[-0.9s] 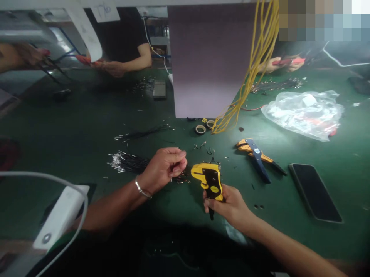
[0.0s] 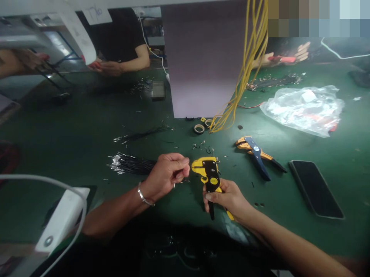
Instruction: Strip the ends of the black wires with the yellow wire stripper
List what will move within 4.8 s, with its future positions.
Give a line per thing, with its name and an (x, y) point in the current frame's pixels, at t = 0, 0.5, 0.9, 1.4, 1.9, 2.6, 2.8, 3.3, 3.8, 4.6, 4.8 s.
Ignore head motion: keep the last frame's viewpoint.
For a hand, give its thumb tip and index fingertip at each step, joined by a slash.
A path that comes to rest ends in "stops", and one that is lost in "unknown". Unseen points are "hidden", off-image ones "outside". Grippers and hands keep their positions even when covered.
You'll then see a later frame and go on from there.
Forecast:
yellow and black wire stripper: (211, 175) (210, 178) (221, 174) (212, 178) (210, 181) (211, 183) (211, 185) (211, 187) (216, 178) (211, 179) (209, 180)
short black wire: (185, 165) (178, 158) (184, 156) (179, 154) (183, 156) (183, 157) (182, 157) (183, 160) (178, 153) (175, 154) (174, 154)
left hand: (192, 161)/(187, 172) (186, 154)/(178, 164) (185, 151)/(182, 161) (184, 149)/(181, 159) (187, 152)/(182, 161) (187, 151)/(185, 160) (187, 152)/(186, 162) (184, 156)/(182, 165) (180, 151)/(177, 160) (178, 155)/(173, 162) (177, 154)/(173, 163)
right hand: (205, 197)/(207, 193) (205, 201)/(207, 197) (207, 192)/(208, 188) (205, 200)/(203, 197) (203, 203)/(201, 201) (202, 202)/(206, 201) (204, 205)/(206, 205) (202, 205)/(205, 205) (203, 195)/(202, 192) (202, 201)/(200, 193) (203, 202)/(199, 194)

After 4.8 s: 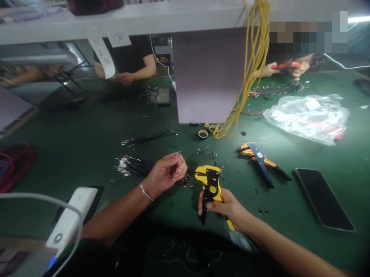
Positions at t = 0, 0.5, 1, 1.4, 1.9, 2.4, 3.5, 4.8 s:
yellow and black wire stripper: (212, 184) (213, 184) (207, 191) (215, 202) (231, 170) (221, 170) (239, 170) (220, 185)
right hand: (206, 205)/(202, 198) (207, 207)/(203, 198) (204, 217)/(201, 207) (220, 231)/(214, 221) (228, 187)/(226, 184) (222, 184)/(221, 183) (241, 184)/(240, 183) (212, 195)/(209, 192)

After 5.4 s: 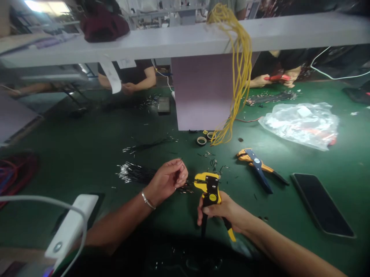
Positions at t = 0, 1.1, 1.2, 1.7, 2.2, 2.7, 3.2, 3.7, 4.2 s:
yellow and black wire stripper: (212, 192) (210, 196) (211, 196) (212, 196) (212, 195) (221, 182) (212, 192) (213, 193) (215, 190)
short black wire: (181, 165) (185, 171) (186, 170) (187, 171) (187, 172) (181, 174) (183, 170) (185, 177) (184, 172)
left hand: (184, 164)/(180, 172) (188, 167)/(183, 176) (188, 167)/(183, 176) (188, 168)/(183, 176) (190, 169)/(183, 179) (185, 171)/(181, 183) (186, 167)/(181, 175) (190, 170)/(188, 177) (185, 170)/(186, 173)
right hand: (204, 213)/(201, 209) (197, 215)/(200, 214) (197, 215)/(201, 213) (197, 212)/(202, 212) (199, 209)/(203, 213) (206, 196)/(210, 204) (199, 206)/(201, 206) (199, 207)/(200, 206) (203, 207)/(203, 203)

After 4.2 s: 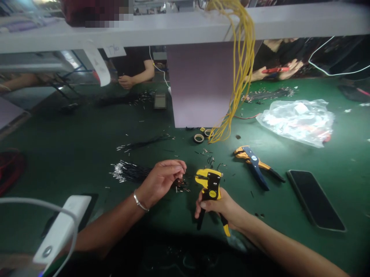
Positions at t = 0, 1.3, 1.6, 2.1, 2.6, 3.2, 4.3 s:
left hand: (181, 169)/(182, 173) (185, 172)/(184, 172) (186, 173)/(185, 173) (186, 174)/(185, 173) (187, 174)/(184, 174) (185, 170)/(185, 177) (182, 165)/(180, 174)
right hand: (200, 206)/(200, 202) (199, 210)/(199, 208) (199, 209)/(200, 208) (199, 209)/(200, 208) (197, 208)/(203, 211) (198, 207)/(204, 212) (197, 205)/(199, 206)

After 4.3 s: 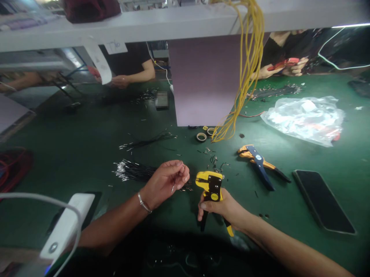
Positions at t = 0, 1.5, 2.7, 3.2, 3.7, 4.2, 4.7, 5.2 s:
yellow and black wire stripper: (214, 191) (213, 196) stops
short black wire: (178, 174) (186, 173) (188, 178) (187, 175) (187, 185) (194, 191) (193, 193) (186, 182)
left hand: (184, 164)/(182, 173) (186, 167)/(186, 173) (191, 174)/(186, 185) (190, 173)/(185, 183) (191, 179)/(188, 191) (197, 192)/(194, 203) (198, 194)/(192, 206) (190, 175)/(187, 188)
right hand: (200, 205)/(202, 206) (197, 209)/(202, 211) (203, 214)/(207, 222) (202, 213)/(208, 222) (199, 214)/(206, 228) (200, 213)/(207, 228) (200, 211)/(207, 227) (200, 213)/(206, 219)

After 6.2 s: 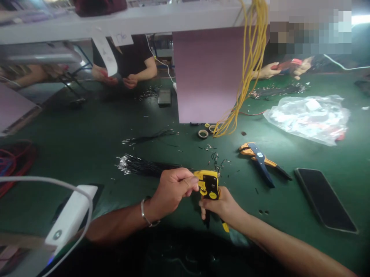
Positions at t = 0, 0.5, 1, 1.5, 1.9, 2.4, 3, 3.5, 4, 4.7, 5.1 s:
yellow and black wire stripper: (210, 189) (207, 187) (212, 189) (209, 187) (213, 187) (217, 182) (248, 167) (233, 164) (235, 153) (220, 164) (237, 158)
short black wire: (195, 181) (184, 169) (187, 165) (185, 164) (187, 164) (181, 158) (181, 158) (180, 157) (182, 159) (192, 173) (196, 171)
left hand: (198, 178)/(195, 190) (190, 164)/(184, 175) (190, 161)/(185, 172) (191, 161)/(185, 172) (189, 160)/(185, 170) (183, 158)/(180, 165) (184, 158)/(181, 167) (184, 157)/(180, 165) (184, 160)/(179, 165) (192, 169)/(189, 176) (195, 172)/(197, 174)
right hand: (199, 203)/(205, 212) (201, 205)/(205, 210) (202, 205)/(204, 213) (202, 204)/(205, 212) (200, 201)/(201, 202) (202, 197)/(203, 198) (228, 179)/(229, 177) (216, 176)/(217, 174) (216, 161)/(218, 159) (200, 179)/(203, 173) (214, 171)/(217, 166)

